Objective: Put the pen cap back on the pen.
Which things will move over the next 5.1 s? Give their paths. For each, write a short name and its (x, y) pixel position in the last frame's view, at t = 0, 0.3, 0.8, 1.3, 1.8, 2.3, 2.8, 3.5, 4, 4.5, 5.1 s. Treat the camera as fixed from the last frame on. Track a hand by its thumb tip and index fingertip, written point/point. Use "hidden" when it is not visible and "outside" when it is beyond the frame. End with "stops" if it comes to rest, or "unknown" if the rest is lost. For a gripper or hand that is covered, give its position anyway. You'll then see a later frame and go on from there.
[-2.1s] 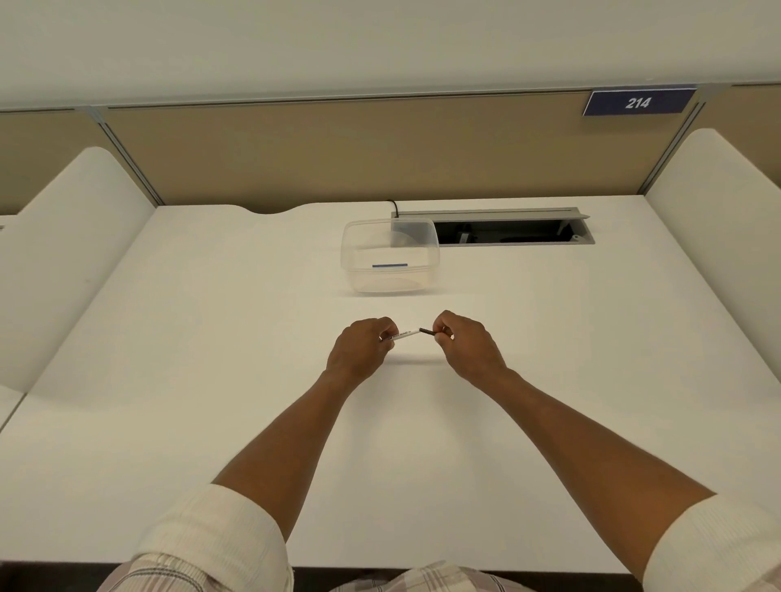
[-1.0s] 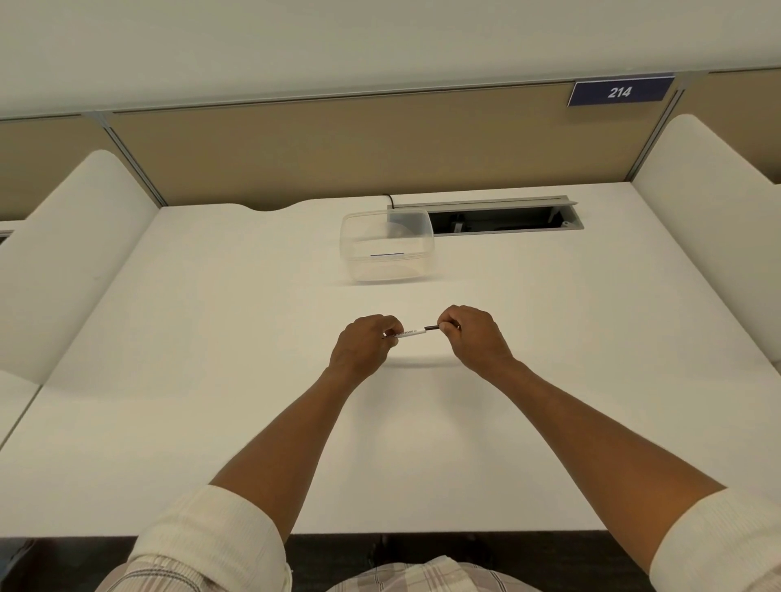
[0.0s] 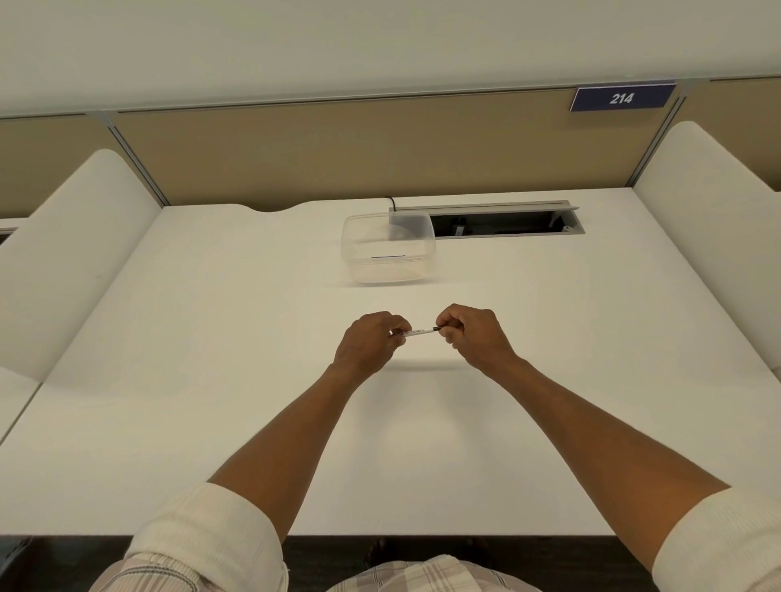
white pen with black end: (409, 333) (413, 332) (414, 326) (418, 330) (420, 328) (419, 324) (417, 318) (422, 326) (419, 319) (416, 321) (418, 308)
left hand: (401, 339)/(408, 335) (406, 336)/(407, 336) (407, 332)/(408, 332) (411, 338)/(413, 337) (413, 336)/(414, 336) (413, 329)/(410, 330) (405, 316)/(403, 316) (413, 326)/(412, 330) (408, 322)/(406, 322) (409, 325)/(406, 322) (407, 307)/(405, 310)
right hand: (449, 335)/(440, 330) (446, 333)/(438, 331) (443, 326)/(437, 324) (447, 324)/(444, 331) (446, 325)/(449, 333) (442, 316)/(448, 335) (437, 314)/(439, 331) (444, 317)/(453, 334) (440, 316)/(445, 337) (438, 314)/(448, 330) (437, 307)/(447, 318)

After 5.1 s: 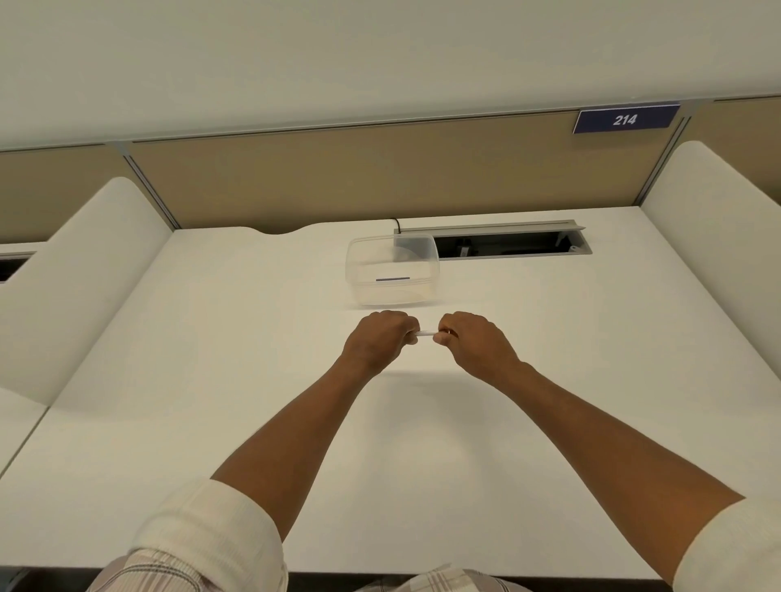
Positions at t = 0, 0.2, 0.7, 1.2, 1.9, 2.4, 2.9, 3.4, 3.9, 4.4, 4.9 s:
white pen with black end: (421, 333) (423, 336) (421, 335) (422, 335) (423, 333) (422, 334) (423, 335) (433, 323) (444, 343) (444, 354) (443, 356)
left hand: (410, 332)/(408, 335) (413, 336)/(410, 337) (412, 338)/(408, 337) (416, 340)/(410, 333) (414, 340)/(409, 333) (413, 339)/(409, 333) (414, 332)/(413, 330) (417, 312)/(397, 294) (437, 323)/(429, 311) (447, 334)/(439, 318) (446, 335)/(439, 317)
right hand: (440, 333)/(451, 343) (445, 331)/(454, 345) (441, 331)/(449, 349) (442, 324)/(448, 348) (441, 324)/(450, 346) (441, 330)/(451, 346) (437, 337)/(438, 352) (454, 342)/(454, 351) (455, 371)/(460, 370) (445, 377)/(455, 376) (441, 378)/(451, 378)

